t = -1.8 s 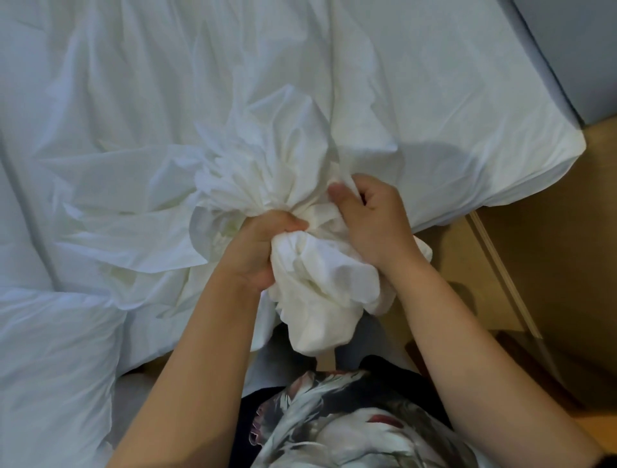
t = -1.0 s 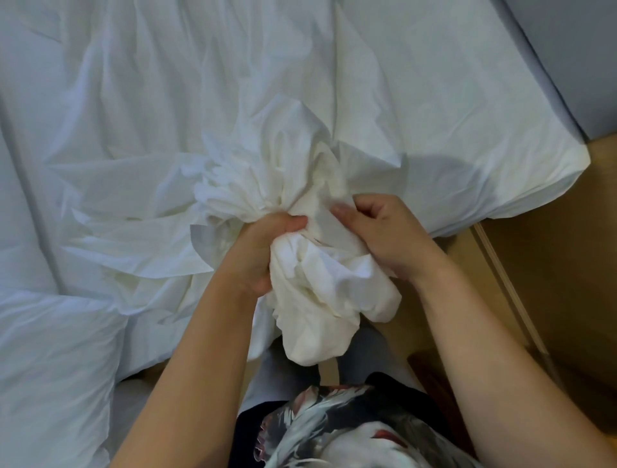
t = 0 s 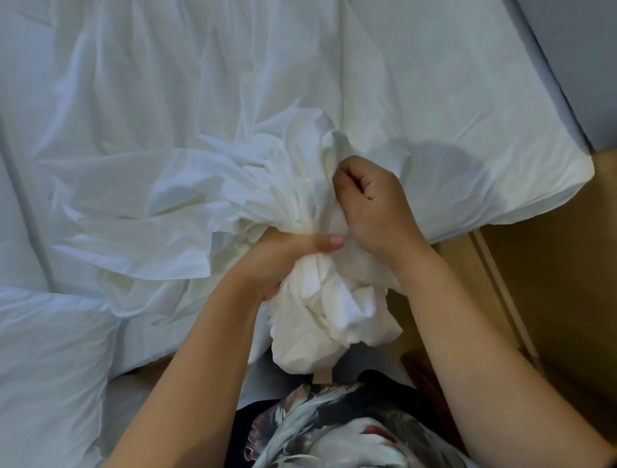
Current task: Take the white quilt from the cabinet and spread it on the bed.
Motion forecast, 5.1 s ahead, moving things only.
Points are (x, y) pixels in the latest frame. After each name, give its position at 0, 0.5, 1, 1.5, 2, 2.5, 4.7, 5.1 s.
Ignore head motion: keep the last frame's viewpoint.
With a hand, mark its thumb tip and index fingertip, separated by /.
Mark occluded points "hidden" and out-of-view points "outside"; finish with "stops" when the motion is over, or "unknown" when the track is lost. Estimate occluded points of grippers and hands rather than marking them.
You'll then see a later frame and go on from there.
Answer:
white duvet cover: (260, 169) (252, 175) (243, 174) (242, 180) (237, 177) (234, 180) (105, 199) (77, 200)
left hand: (343, 246)/(337, 219) (304, 278)/(319, 243) (296, 249)/(304, 220) (291, 249)/(304, 217) (266, 246)/(292, 206) (259, 262)/(281, 228) (143, 232)/(181, 228) (99, 239)/(154, 222)
right hand: (334, 169)/(336, 197) (300, 191)/(294, 205) (313, 223)/(327, 240) (310, 228)/(308, 243) (303, 199)/(286, 225) (309, 226)/(313, 229) (157, 285)/(146, 272) (123, 287)/(114, 256)

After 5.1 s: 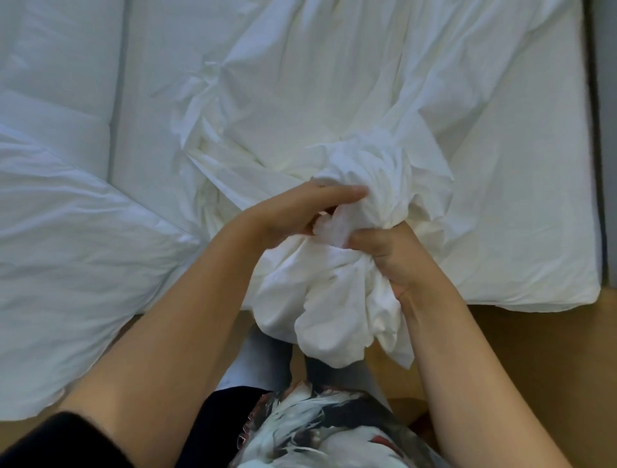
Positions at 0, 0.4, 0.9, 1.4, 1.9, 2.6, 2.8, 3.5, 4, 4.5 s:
white duvet cover: (342, 145) (330, 147) (277, 139) (218, 153) (358, 100) (398, 168) (387, 158) (377, 165) (364, 170) (362, 169)
white quilt: (72, 241) (72, 241) (72, 241) outside (59, 192) (192, 190) (188, 184) (184, 181) (173, 189) (165, 187)
left hand: (369, 194)/(368, 194) (328, 246)/(339, 239) (175, 217)/(183, 204) (146, 230)/(153, 226) (344, 192)/(348, 190) (370, 255)/(391, 254) (383, 231)/(394, 218) (378, 234)/(373, 223) (336, 227)/(352, 218) (337, 225)/(344, 218)
right hand: (343, 243)/(329, 208) (322, 238)/(321, 222) (219, 216)/(209, 191) (176, 232)/(176, 218) (350, 208)/(345, 159) (351, 236)/(362, 208) (345, 185)/(336, 189) (352, 229)/(358, 225) (373, 222)/(361, 220) (345, 224)/(361, 207)

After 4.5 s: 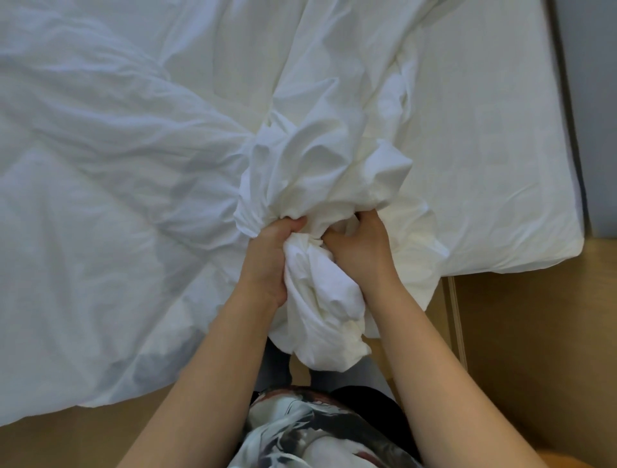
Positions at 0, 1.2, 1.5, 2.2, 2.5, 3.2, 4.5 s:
white duvet cover: (328, 159) (320, 166) (321, 166) (331, 182) (325, 182) outside (541, 154)
white quilt: (111, 212) (110, 209) (112, 209) (114, 214) (109, 216) outside (492, 150)
left hand: (310, 223)/(317, 214) (284, 226)/(302, 218) (289, 217)/(276, 205) (317, 235)/(297, 220) (304, 232)/(291, 215) outside (561, 207)/(519, 193)
right hand: (319, 220)/(334, 199) (310, 229)/(312, 239) (321, 226)/(322, 238) (321, 244)/(322, 259) (305, 231)/(305, 243) outside (529, 205)/(526, 216)

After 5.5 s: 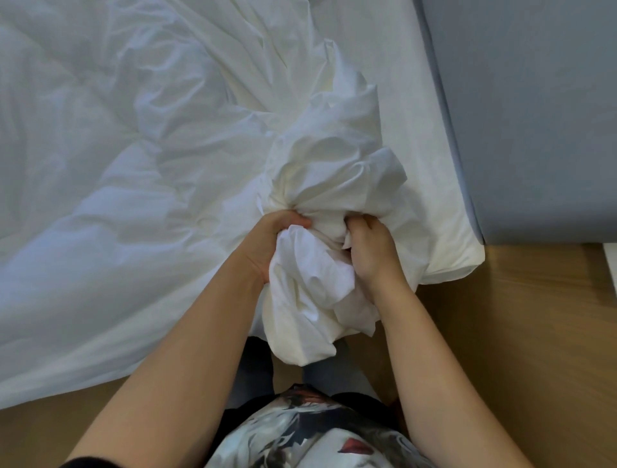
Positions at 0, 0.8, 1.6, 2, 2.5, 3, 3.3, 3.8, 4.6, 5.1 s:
white duvet cover: (333, 169) (325, 173) (283, 147) (263, 174) (190, 203) (185, 192) (180, 185) (205, 189) (197, 205) (428, 123)
white quilt: (116, 193) (109, 197) outside outside outside outside outside outside outside (189, 102)
left hand: (308, 228)/(311, 230) (303, 217)/(289, 202) (255, 106)/(210, 83) (226, 165)/(196, 162) (139, 220)/(67, 200) (263, 199)/(241, 226) (241, 179)/(227, 212) (294, 231)/(284, 197) (249, 319)/(248, 210) (515, 219)/(540, 123)
right hand: (349, 212)/(335, 228) (335, 227)/(325, 228) (421, 180)/(434, 179) (378, 220)/(367, 213) (306, 238)/(291, 237) (268, 226)/(293, 229) (225, 266)/(273, 237) (321, 286)/(311, 283) (251, 248)/(255, 236) (553, 186)/(550, 159)

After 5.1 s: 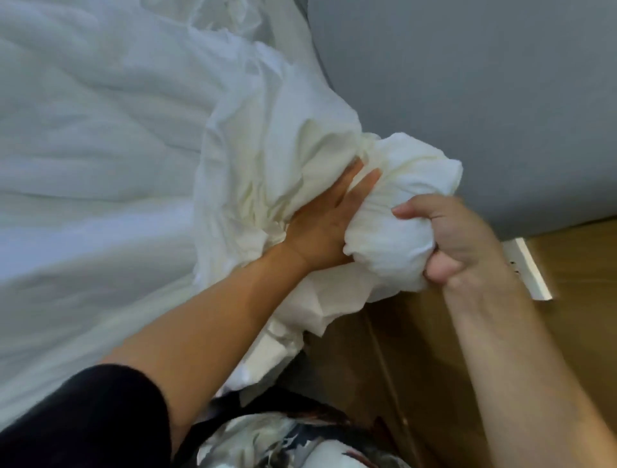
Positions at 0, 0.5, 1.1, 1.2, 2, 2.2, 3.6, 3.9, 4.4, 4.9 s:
white duvet cover: (304, 174) (284, 227) (271, 227) (260, 229) (237, 234) (233, 238) (177, 262) (173, 265) (145, 279) (58, 300)
white quilt: (96, 183) (86, 238) (61, 221) (44, 218) outside stops
left hand: (381, 236)/(380, 168) (264, 270)/(232, 219) (212, 242)/(192, 235) (196, 251)/(161, 248) (198, 310)/(178, 304) (196, 310)/(195, 301) (22, 302)/outside (99, 297)/(77, 305) (91, 331)/(87, 324) outside
right hand: (385, 211)/(384, 193) (307, 243)/(311, 239) (351, 232)/(348, 233) (355, 232)/(353, 233) (245, 290)/(237, 265) (241, 291)/(231, 253) (268, 262)/(262, 257) (197, 317)/(201, 277) (190, 288)/(185, 273) (167, 311)/(175, 277)

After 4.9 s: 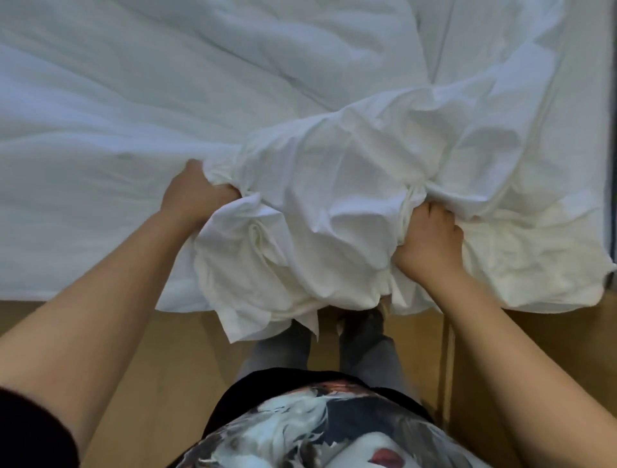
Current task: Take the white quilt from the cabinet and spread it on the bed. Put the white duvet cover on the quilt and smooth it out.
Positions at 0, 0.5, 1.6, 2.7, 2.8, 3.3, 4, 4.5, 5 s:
white duvet cover: (395, 193) (377, 196) outside hidden hidden hidden hidden hidden hidden
left hand: (238, 184)/(217, 177) (196, 203)/(177, 182) outside outside outside outside outside outside outside
right hand: (400, 241)/(417, 209) (356, 226)/(354, 212) outside outside outside outside outside outside outside

